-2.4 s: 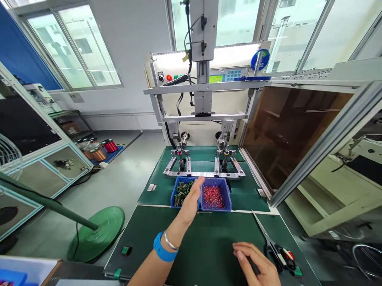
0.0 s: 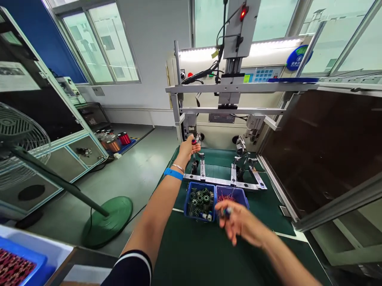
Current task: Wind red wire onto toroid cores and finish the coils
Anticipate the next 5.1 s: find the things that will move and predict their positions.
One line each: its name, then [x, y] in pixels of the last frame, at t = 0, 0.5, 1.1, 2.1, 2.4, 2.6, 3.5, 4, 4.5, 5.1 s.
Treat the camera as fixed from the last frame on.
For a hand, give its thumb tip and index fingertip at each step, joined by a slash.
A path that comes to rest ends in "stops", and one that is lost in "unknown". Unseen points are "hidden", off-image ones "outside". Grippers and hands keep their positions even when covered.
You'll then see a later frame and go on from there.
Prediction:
red wire-wound core: [194, 142] [188, 234] [198, 254] stops
copper wire-wound core: [223, 214] [207, 270] stops
bare green core: hidden hidden [206, 197] [197, 195] [200, 198] [203, 200] [194, 152] [193, 154] [196, 153] [197, 156]
bare green core: hidden hidden [212, 210] [248, 159] [246, 161] [247, 159] [245, 158] [245, 159] [247, 159] [245, 161]
small metal clamp cap: [228, 211] [207, 217] hidden hidden hidden hidden hidden hidden hidden [211, 214]
left hand: [193, 136]/[198, 141] [194, 242]/[193, 232] [199, 196]/[200, 191] [203, 200]/[199, 190] [206, 205]/[204, 193] [209, 207]/[206, 196] [199, 156]/[197, 151] [196, 153]/[195, 151] [196, 157]/[196, 155] [204, 219]/[207, 215]
right hand: [224, 215]/[216, 210] [209, 223]/[206, 220] [212, 215]/[210, 205] [243, 160]/[246, 159] [244, 163]/[246, 161] [244, 164]/[248, 161] [243, 163]/[247, 161] [243, 162]/[246, 162] [244, 162]/[245, 161] [211, 216]/[208, 213]

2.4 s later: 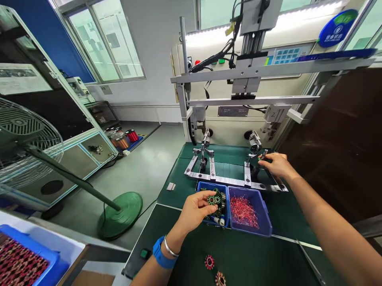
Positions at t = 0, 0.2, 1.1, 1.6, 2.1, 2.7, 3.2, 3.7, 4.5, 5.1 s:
bare green core: [213, 201] [216, 204] [204, 148] [202, 151] [205, 149] [209, 153] stops
small metal clamp cap: hidden hidden hidden hidden hidden [222, 221] [207, 144] [205, 147] [205, 147] [209, 149]
small metal clamp cap: hidden hidden hidden hidden hidden [226, 220] [250, 216] [274, 149] [267, 154] [265, 155]
left hand: [219, 208]/[216, 194] [223, 211]/[218, 198] [208, 152]/[206, 147] [205, 149]/[203, 147] [204, 154]/[205, 151] [216, 222]/[219, 217] [205, 141]/[203, 140] [205, 147]/[202, 145] [203, 151]/[203, 148] [202, 157]/[200, 151]
right hand: [258, 160]/[260, 158] [259, 160]/[263, 158] [257, 160]/[262, 158] [257, 159]/[261, 158] [259, 159]/[260, 158] [224, 219]/[220, 216] [242, 212]/[233, 205] [267, 142]/[270, 144] [258, 155]/[261, 155] [259, 160]/[262, 159]

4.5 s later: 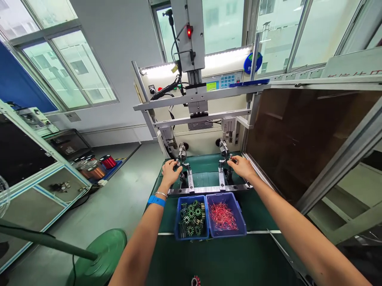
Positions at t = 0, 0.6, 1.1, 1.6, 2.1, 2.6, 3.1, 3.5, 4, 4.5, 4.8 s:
copper wire-wound core: outside outside outside outside outside [203, 231] [205, 234] [206, 234] [206, 234] [192, 218] [189, 215]
small blue and white tool: hidden hidden hidden hidden [201, 217] [204, 226] [210, 230] [210, 230] [209, 231] [217, 216] [200, 230]
left hand: [180, 166]/[179, 164] [179, 173]/[177, 168] outside/[125, 285] [131, 273]/[121, 260] [203, 219]/[203, 210] [203, 230]/[203, 223] [203, 231]/[205, 227] [205, 235]/[205, 227] [209, 236]/[206, 228] [190, 218]/[193, 215] [185, 216]/[188, 209]

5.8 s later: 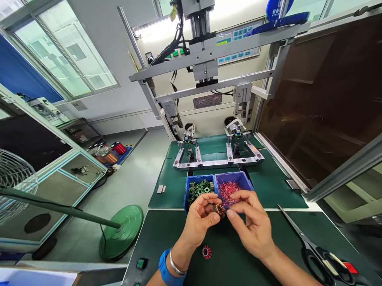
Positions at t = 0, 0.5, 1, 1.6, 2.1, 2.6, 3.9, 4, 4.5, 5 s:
left hand: [221, 217]/[216, 198] [215, 206]/[217, 198] [218, 205]/[217, 198] [222, 209]/[222, 203] [225, 215]/[221, 205] [223, 217]/[215, 196] [219, 213]/[216, 202] [220, 214]/[215, 202] [216, 207]/[215, 200] [217, 209]/[214, 202]
right hand: [230, 209]/[229, 215] [227, 205]/[226, 210] [223, 212]/[217, 216] [231, 204]/[228, 208] [231, 203]/[227, 207] [225, 208]/[220, 201] [225, 208]/[223, 208] [225, 209]/[224, 210] [223, 210]/[222, 203] [224, 209]/[222, 206]

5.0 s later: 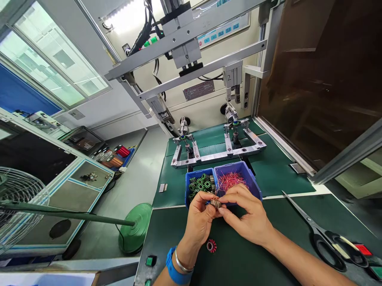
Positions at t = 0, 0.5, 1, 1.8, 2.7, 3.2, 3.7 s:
copper wire-wound core: [215, 204] [216, 204] [216, 205] [224, 215] [221, 212] [219, 211] [224, 212]
left hand: [214, 206]/[212, 198] [218, 213]/[210, 201] [220, 214]/[209, 197] [221, 216]/[225, 203] [231, 216]/[235, 224] [219, 204]/[223, 206] [228, 202]/[229, 207]
right hand: [223, 204]/[220, 202] [225, 204]/[219, 202] [225, 203]/[219, 202] [223, 210]/[216, 210] [224, 200]/[225, 206] [325, 245]/[320, 236] unknown

